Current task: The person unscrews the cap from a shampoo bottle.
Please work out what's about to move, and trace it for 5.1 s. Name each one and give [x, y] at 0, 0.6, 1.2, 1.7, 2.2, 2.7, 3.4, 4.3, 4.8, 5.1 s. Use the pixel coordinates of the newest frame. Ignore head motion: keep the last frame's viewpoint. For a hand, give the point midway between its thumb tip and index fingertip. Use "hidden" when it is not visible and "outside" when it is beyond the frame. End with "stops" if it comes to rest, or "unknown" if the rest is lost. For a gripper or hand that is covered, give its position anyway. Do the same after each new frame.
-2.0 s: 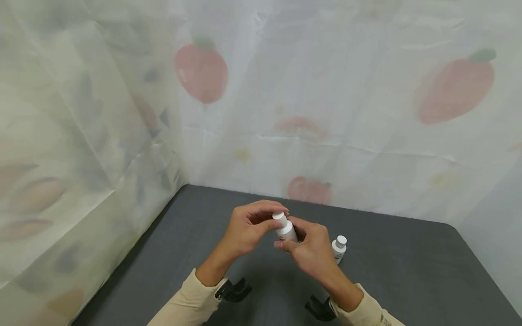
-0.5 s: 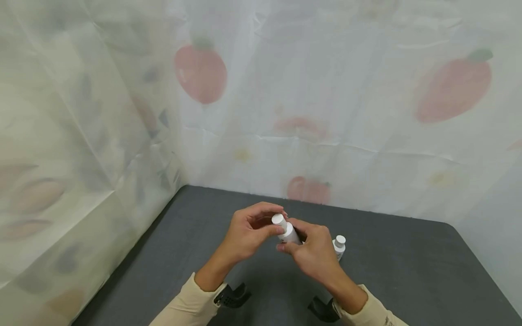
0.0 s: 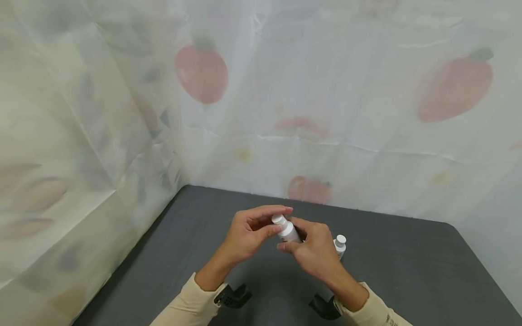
white screw cap: [279, 220] [280, 221] [281, 221] [281, 222] [281, 225] [281, 224] [273, 222] [263, 220] [260, 222] [259, 223]
left hand: [279, 220] [279, 223] [279, 223] [282, 224] [281, 229] [282, 228] [275, 227] [263, 225] [260, 225] [258, 225]

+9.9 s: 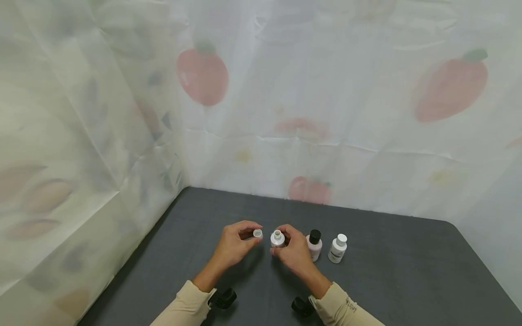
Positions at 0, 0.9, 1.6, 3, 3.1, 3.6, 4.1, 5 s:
white screw cap: [258, 234] [259, 236] [259, 238] [259, 239] [259, 239] [260, 241] [261, 243] [261, 249]
left hand: [257, 235] [258, 238] [258, 239] [258, 240] [258, 241] [258, 242] [259, 244] [259, 250]

